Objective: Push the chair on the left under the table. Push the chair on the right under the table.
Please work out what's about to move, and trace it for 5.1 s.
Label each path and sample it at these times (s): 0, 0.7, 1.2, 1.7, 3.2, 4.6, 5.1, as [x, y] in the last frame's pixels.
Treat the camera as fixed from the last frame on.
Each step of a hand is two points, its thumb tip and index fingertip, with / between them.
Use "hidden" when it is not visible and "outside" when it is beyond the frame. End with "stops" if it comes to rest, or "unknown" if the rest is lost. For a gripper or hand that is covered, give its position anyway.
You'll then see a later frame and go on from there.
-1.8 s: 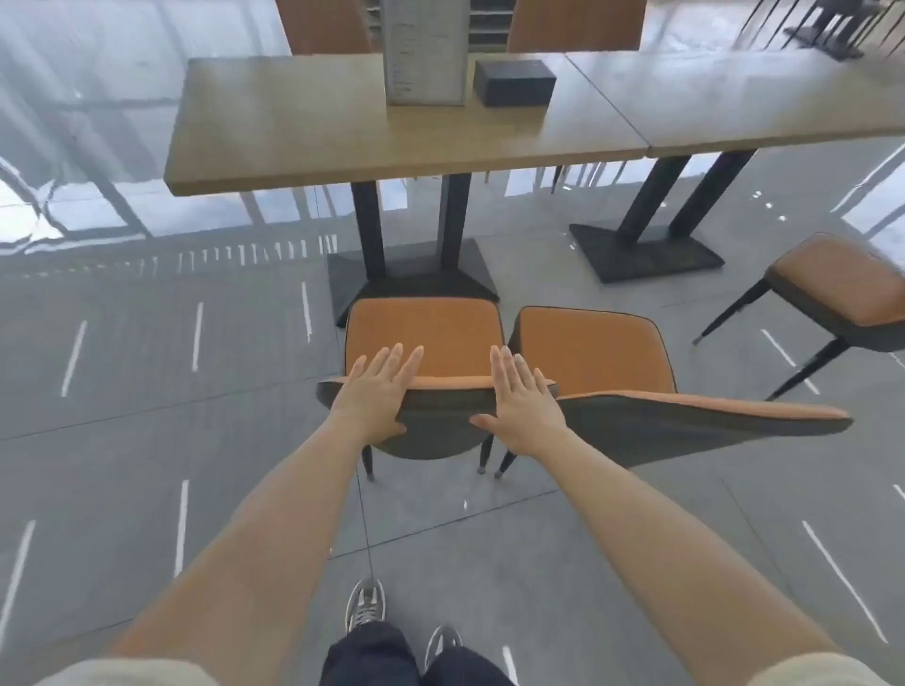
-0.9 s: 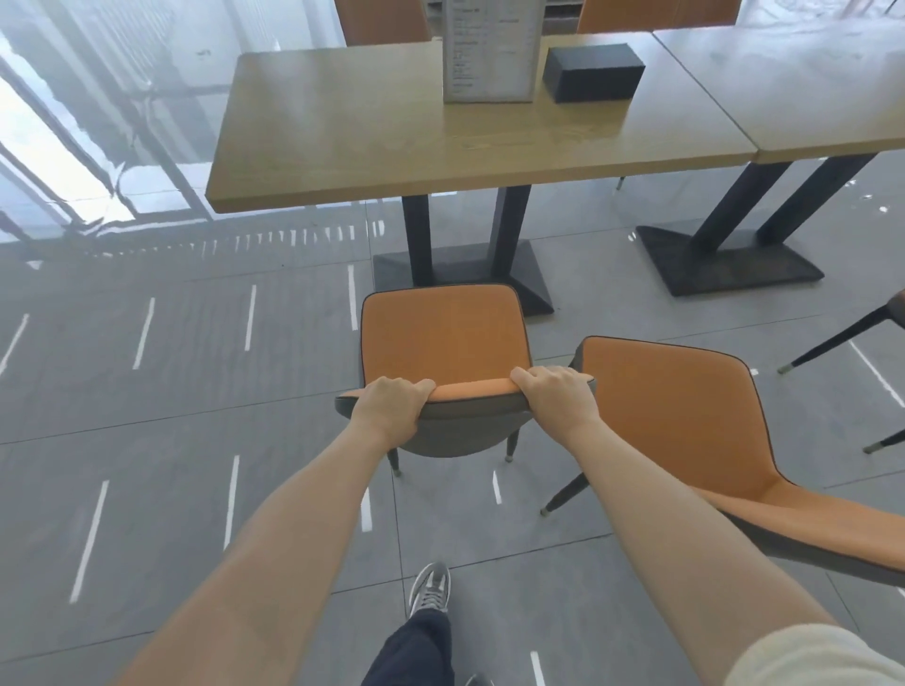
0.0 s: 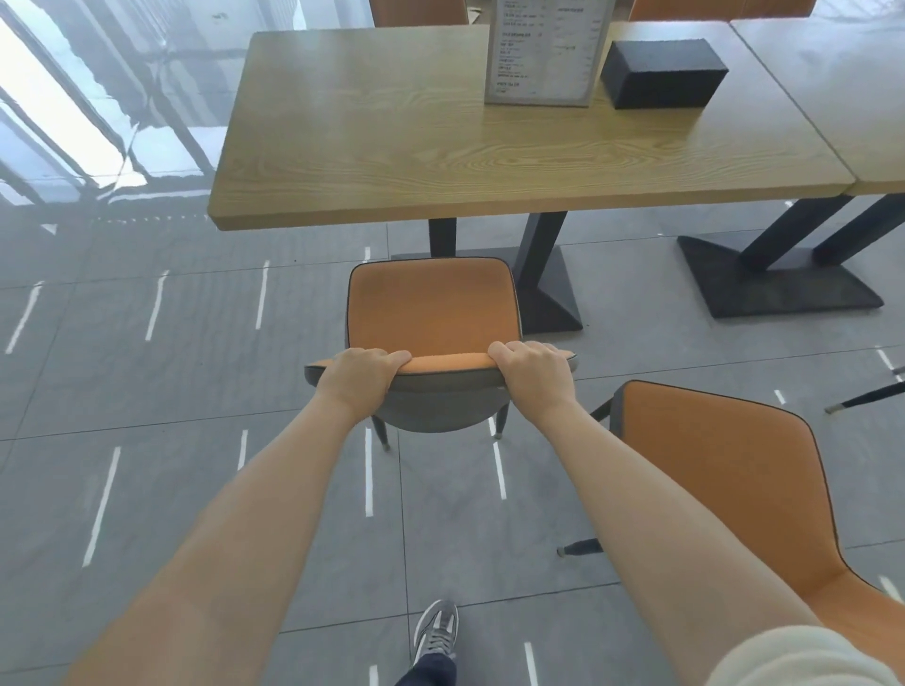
orange chair with gray back: [436, 347] [441, 349] [413, 325] stops
orange chair with gray back: [749, 516] [749, 516] [749, 516] [749, 516] [741, 462] [685, 316] [859, 328]
left hand: [381, 367]/[404, 356] [391, 375]/[412, 360] [498, 403]/[493, 335] [861, 535]/[846, 451] [876, 566]/[867, 552] [788, 329]/[782, 320] [867, 331]/[826, 279]
right hand: [515, 365]/[503, 362] [518, 375]/[512, 362] [548, 393]/[582, 335] outside outside [902, 314]/[876, 312] outside

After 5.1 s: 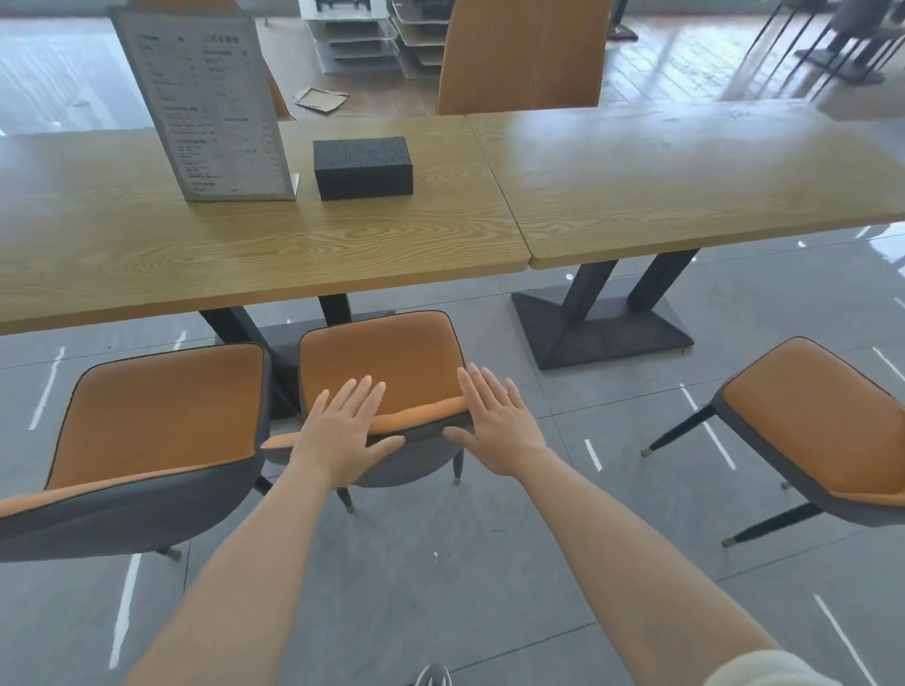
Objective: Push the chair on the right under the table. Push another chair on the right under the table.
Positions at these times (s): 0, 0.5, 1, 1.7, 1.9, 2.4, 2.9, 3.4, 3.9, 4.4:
orange chair with gray back: [827, 431] [827, 431] [827, 431] [827, 431] [827, 431] [827, 431] [834, 431] [803, 396] [767, 364] [760, 343]
left hand: [402, 430]/[382, 377] [696, 407]/[695, 347] outside outside outside outside outside outside outside [888, 338]/[878, 329]
right hand: [444, 424]/[461, 365] [792, 428]/[860, 391] outside outside outside outside outside outside outside outside

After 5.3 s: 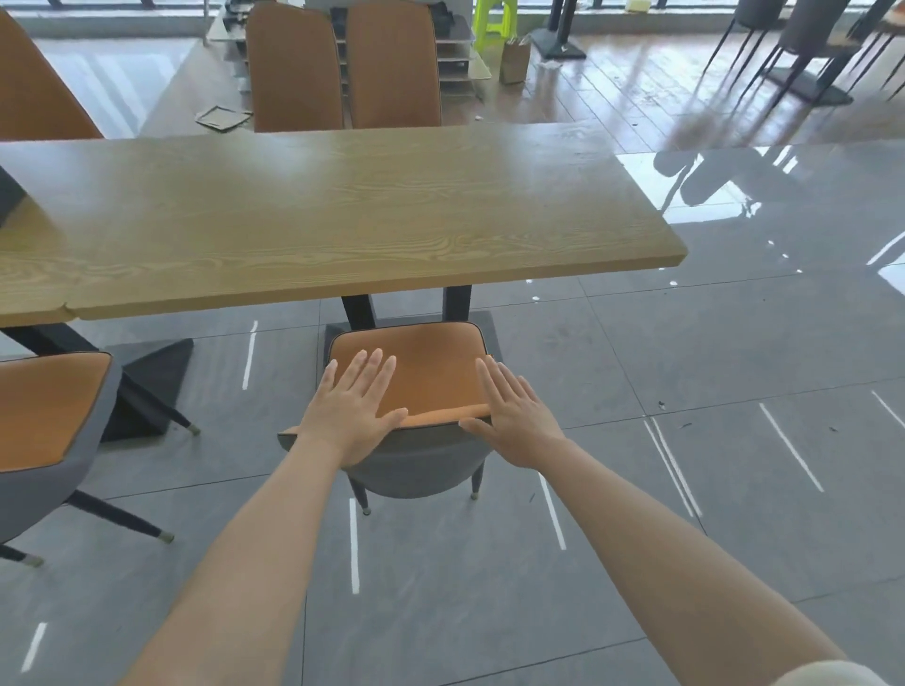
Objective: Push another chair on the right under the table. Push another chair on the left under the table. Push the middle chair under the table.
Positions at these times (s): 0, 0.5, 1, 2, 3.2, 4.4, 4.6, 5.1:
left hand: [403, 401]/[390, 348] [590, 246]/[575, 195] [709, 132]/[694, 93] [656, 30]/[640, 7] outside [376, 5]/outside [385, 4]/outside [404, 22]/[400, 25]
right hand: [458, 418]/[479, 356] [666, 252]/[695, 209] [780, 129]/[812, 88] [694, 20]/outside outside outside outside [372, 19]/[368, 14]

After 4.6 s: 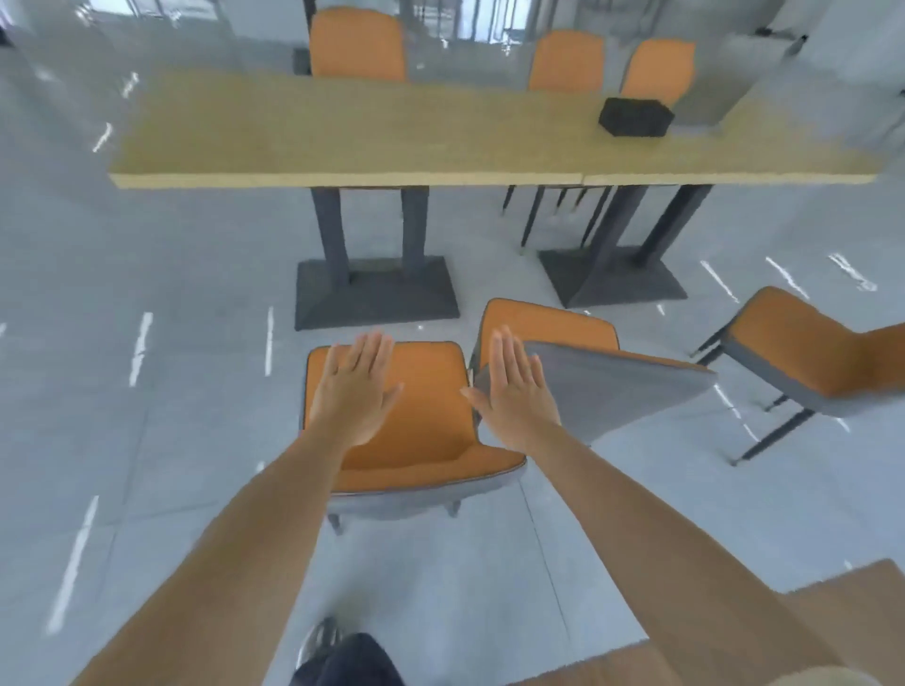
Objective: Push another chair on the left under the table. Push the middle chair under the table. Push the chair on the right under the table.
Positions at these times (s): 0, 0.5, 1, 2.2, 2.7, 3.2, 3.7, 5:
orange chair with gray back: [403, 431] [389, 437] [381, 410] [332, 290] [325, 293] stops
orange chair with gray back: [580, 375] [580, 375] [580, 375] [580, 375] [580, 375] [580, 375] [580, 375] [567, 305]
left hand: [398, 379]/[383, 331] [351, 503]/[362, 452] [329, 449]/[337, 441] [273, 253]/[285, 248] [308, 257]/[294, 224] [473, 301]/[463, 255] [586, 387]/[596, 321] [561, 306]/[559, 301]
right hand: [465, 382]/[497, 331] [454, 509]/[456, 429] [474, 436]/[450, 430] [376, 253]/[359, 244] [360, 256]/[372, 223] [516, 296]/[548, 257] [661, 400]/[706, 349] [626, 310]/[638, 301]

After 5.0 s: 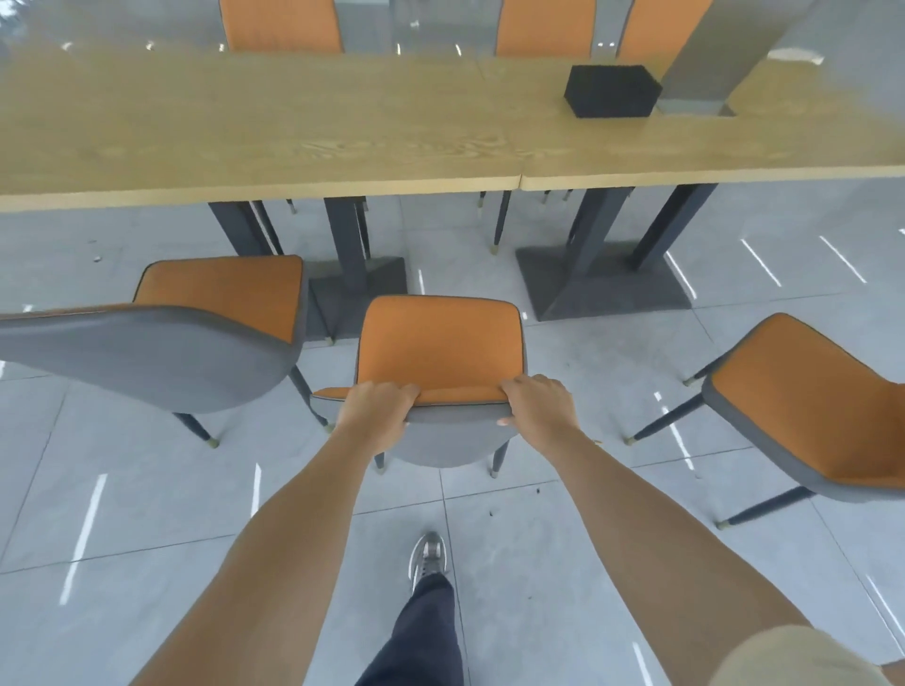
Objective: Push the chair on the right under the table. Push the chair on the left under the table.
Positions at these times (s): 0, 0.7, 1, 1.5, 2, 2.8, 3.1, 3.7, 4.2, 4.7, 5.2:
orange chair with gray back: [443, 382] [428, 314] [430, 311] stops
orange chair with gray back: [820, 410] [820, 410] [820, 410] [820, 410] [820, 410] [820, 410] [820, 410] [820, 410] [820, 410] [900, 413] [843, 362]
left hand: [399, 407]/[402, 395] [398, 317]/[411, 292] [413, 309]/[421, 288] [470, 294]/[461, 255] [664, 296]/[670, 256] outside outside outside outside outside outside
right hand: [499, 412]/[512, 403] [499, 288]/[497, 279] [500, 289]/[501, 274] [508, 280]/[522, 238] [730, 311]/[778, 282] outside outside outside outside outside outside

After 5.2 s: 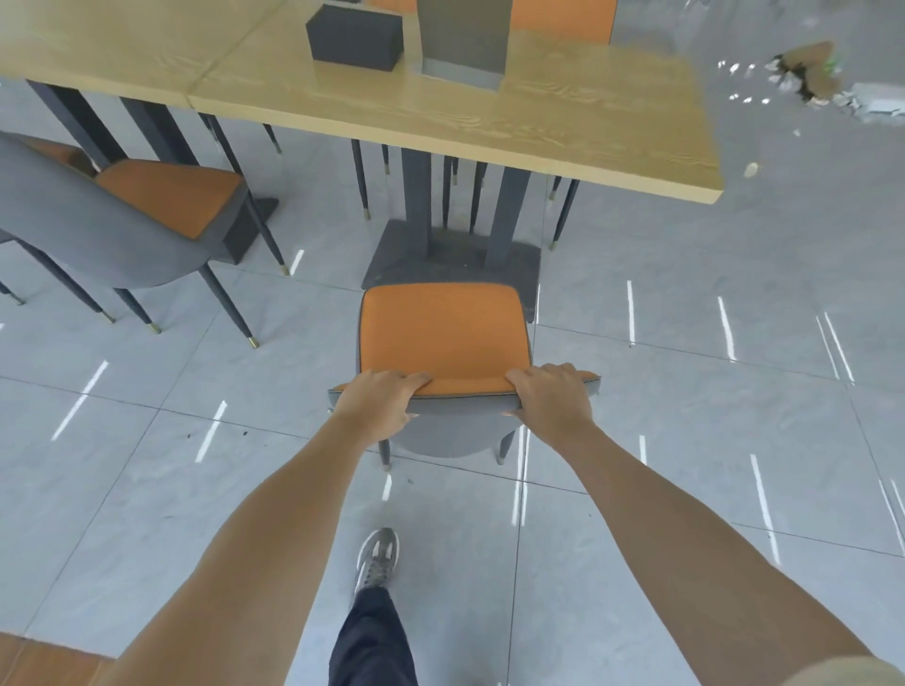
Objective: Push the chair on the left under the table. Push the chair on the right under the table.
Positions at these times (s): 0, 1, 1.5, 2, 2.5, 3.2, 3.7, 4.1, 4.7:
orange chair with gray back: [447, 371] [432, 273] [431, 268] [431, 268] [431, 268] hidden hidden hidden hidden
left hand: [415, 403]/[427, 366] [370, 238]/[387, 216] [388, 240]/[385, 202] [508, 188]/[509, 147] [713, 158]/[711, 119] [799, 57]/[794, 26] [788, 20]/outside outside outside
right hand: [505, 401]/[518, 386] [446, 252]/[450, 241] [432, 253]/[459, 232] [562, 227]/[607, 201] [793, 167]/[844, 142] [867, 46]/[893, 20] [839, 1]/outside outside outside

